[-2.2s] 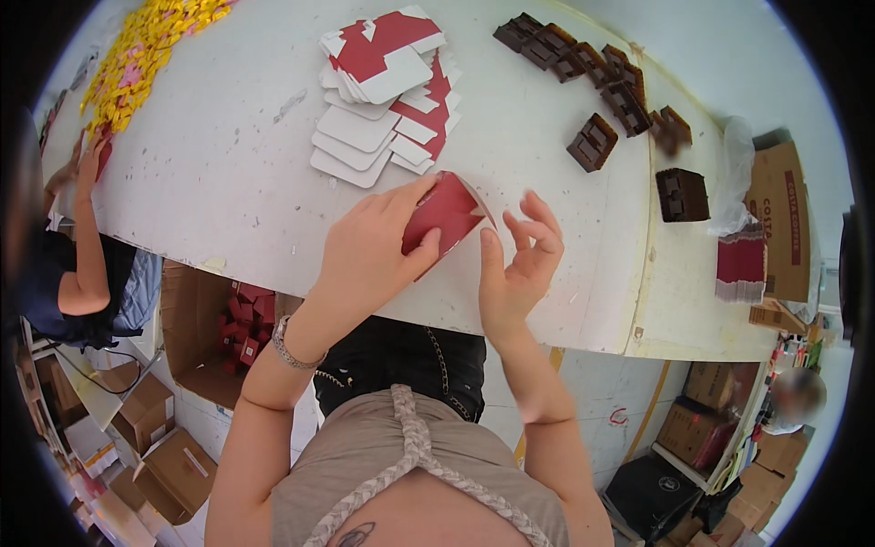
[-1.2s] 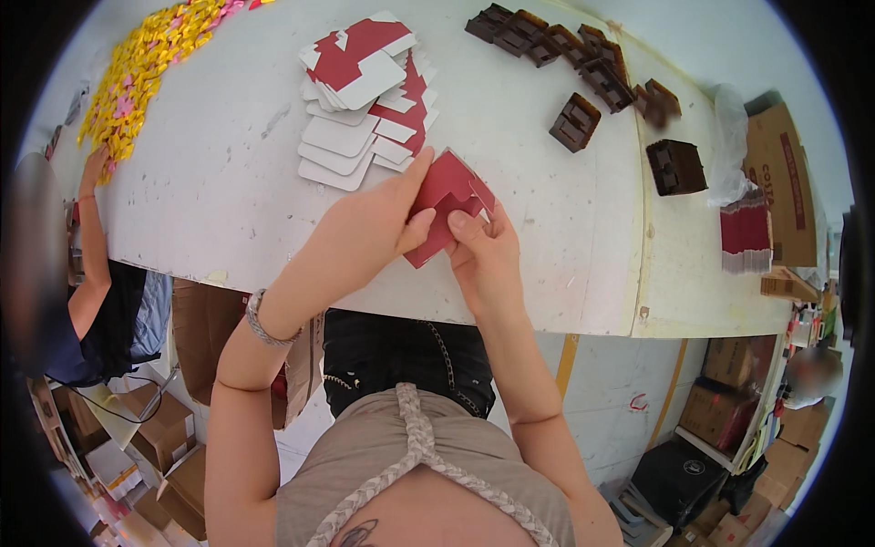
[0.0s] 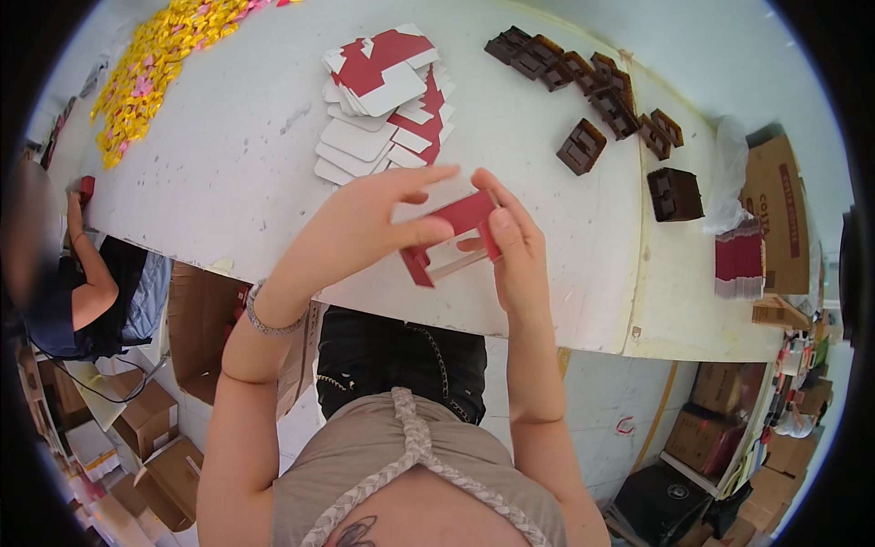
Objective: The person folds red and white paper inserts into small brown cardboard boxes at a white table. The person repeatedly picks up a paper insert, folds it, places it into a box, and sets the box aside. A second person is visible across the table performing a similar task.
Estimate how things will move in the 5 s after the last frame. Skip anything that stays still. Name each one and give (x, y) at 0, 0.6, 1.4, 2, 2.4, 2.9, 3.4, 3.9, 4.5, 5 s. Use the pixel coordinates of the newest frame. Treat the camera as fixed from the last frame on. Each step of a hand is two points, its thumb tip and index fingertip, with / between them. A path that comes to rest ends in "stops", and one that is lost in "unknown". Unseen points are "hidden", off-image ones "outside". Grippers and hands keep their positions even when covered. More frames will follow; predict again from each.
red cardboard box: (450, 235) (447, 249) (441, 246) (438, 232) (452, 250) (456, 279) (464, 300) (468, 289) (492, 220) (439, 207)
left hand: (437, 240)/(445, 165) (455, 278)/(452, 244) (422, 263)/(428, 256) (439, 270)/(436, 219) (452, 284)/(458, 247) (454, 331)/(449, 271) (471, 349)/(437, 244) (470, 343)/(442, 228) (432, 280)/(444, 198) (437, 236)/(404, 166)
right hand: (500, 207)/(476, 180) (474, 238)/(468, 216) (462, 241)/(470, 199) (476, 252)/(493, 192) (487, 243)/(491, 200) (448, 307)/(438, 287) (451, 295)/(454, 278) (434, 287)/(442, 262) (508, 208)/(498, 193) (565, 137)/(611, 134)

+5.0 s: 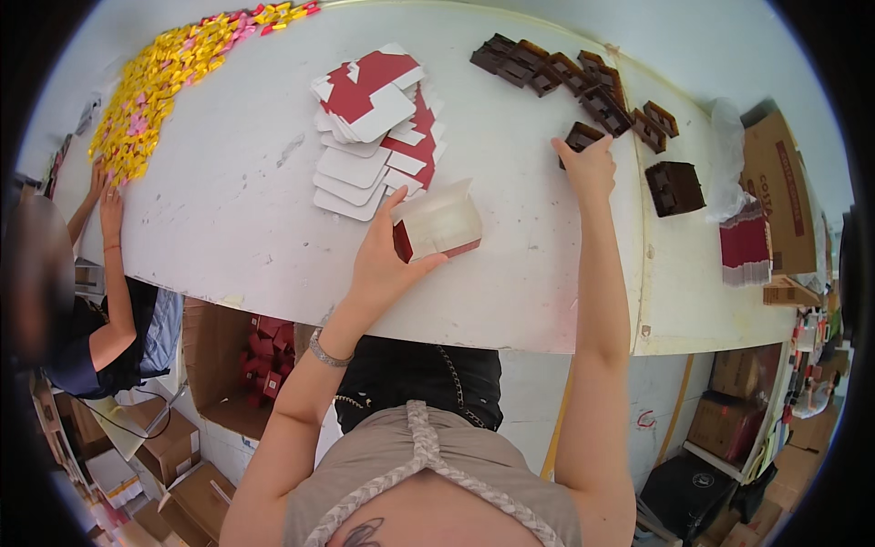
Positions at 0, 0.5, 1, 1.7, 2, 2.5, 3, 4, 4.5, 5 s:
red cardboard box: (437, 228) (420, 232) (413, 229) (424, 234) (426, 237) (104, 240) stops
red cardboard box: hidden hidden (361, 94) (361, 94) (361, 94) (371, 90) (381, 173) (416, 365) (424, 393) (425, 387)
brown plastic tray: (581, 141) (498, 225) (404, 241) (424, 236) (428, 237) (168, 162) hidden hidden hidden hidden
left hand: (438, 256)/(400, 190) (420, 258)/(386, 183) (428, 267)/(394, 199) (429, 266)/(403, 207) (431, 268)/(406, 212) (200, 177)/(140, 178) (340, 136)/(345, 125) (378, 361)/(377, 334) (398, 379)/(398, 364) (397, 360)/(389, 379)
right hand: (557, 141)/(603, 134) (514, 247)/(513, 218) (437, 257)/(413, 237) (478, 250)/(474, 242) (485, 260)/(478, 255) (393, 115)/(420, 101) (411, 234)/(412, 221) (435, 378)/(459, 350) (432, 406)/(443, 379) (448, 381)/(459, 386)

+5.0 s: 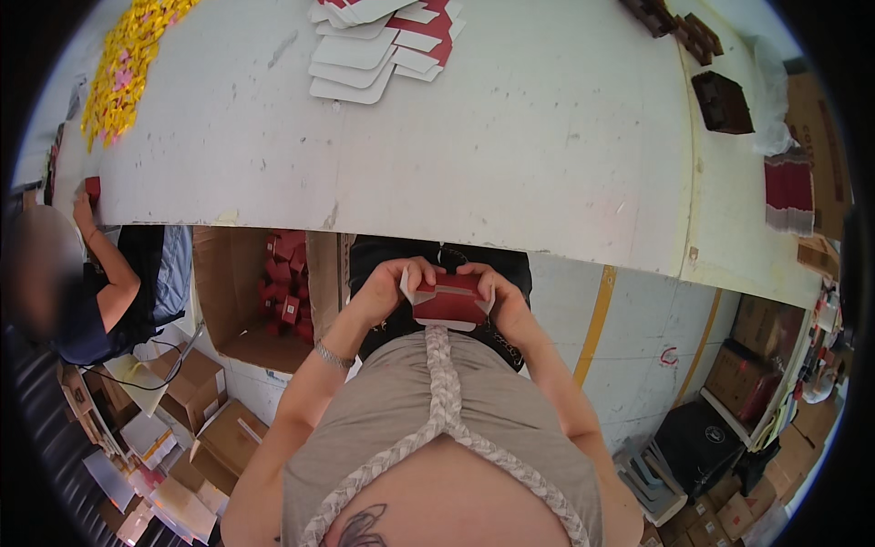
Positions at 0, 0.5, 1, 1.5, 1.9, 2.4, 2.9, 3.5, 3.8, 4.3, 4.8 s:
red cardboard box: (447, 299) (452, 305) (463, 281) (492, 264) (495, 208) (416, 132) (425, 124) (423, 125) (414, 117) (396, 111) (399, 123)
brown plastic tray: (692, 41) (692, 41) (692, 41) (692, 41) (692, 41) (686, 59) (590, 65) (549, 123) (540, 119) (426, 140) (445, 145)
brown plastic tray: (704, 34) (704, 34) (704, 34) (704, 34) (704, 34) (702, 43) outside stops
left hand: (416, 268)/(407, 291) (433, 289)/(435, 289) (460, 310)/(457, 255) (474, 337)/(461, 267) (480, 280)/(458, 155) (411, 183)/(358, 122) (413, 178)/(372, 106) (430, 175)/(372, 89) (430, 171)/(369, 84) (446, 175)/(385, 82) (446, 176)/(395, 91)
right hand: (474, 293)/(486, 300) (469, 292)/(461, 279) (502, 264)/(500, 200) (441, 284)/(441, 242) (463, 234)/(456, 204) (691, 23)/(710, 38) (592, 66)/(598, 33) (551, 153)/(572, 97) (548, 159)/(559, 99) (465, 145)/(437, 106) (490, 176)/(465, 142)

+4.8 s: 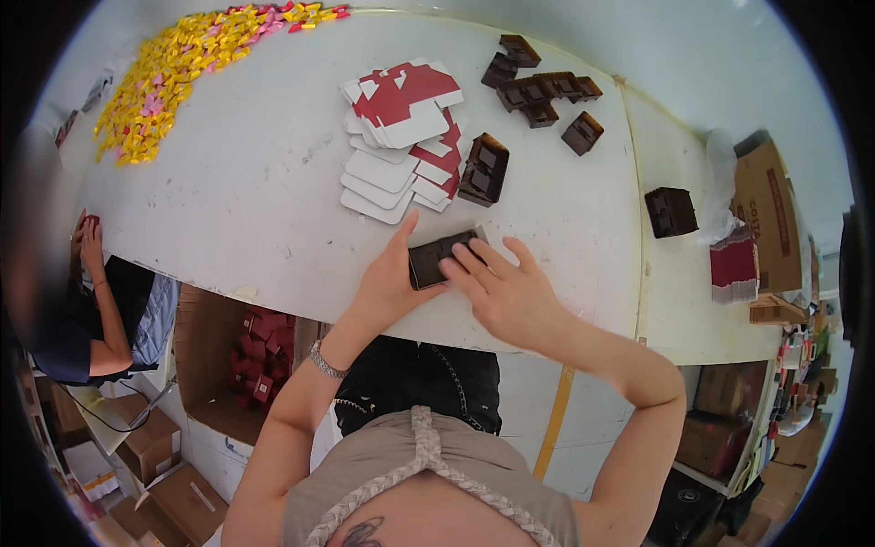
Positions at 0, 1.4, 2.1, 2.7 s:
red cardboard box: (446, 258) (112, 135) stops
red cardboard box: (403, 100) (402, 260) (436, 408) (430, 403)
left hand: (444, 287)/(414, 212) (368, 248)/(330, 203) (398, 381)/(404, 360) (414, 381)/(418, 360)
right hand: (482, 290)/(466, 263) (423, 310)/(440, 251) (450, 396)/(465, 399) (434, 393)/(419, 383)

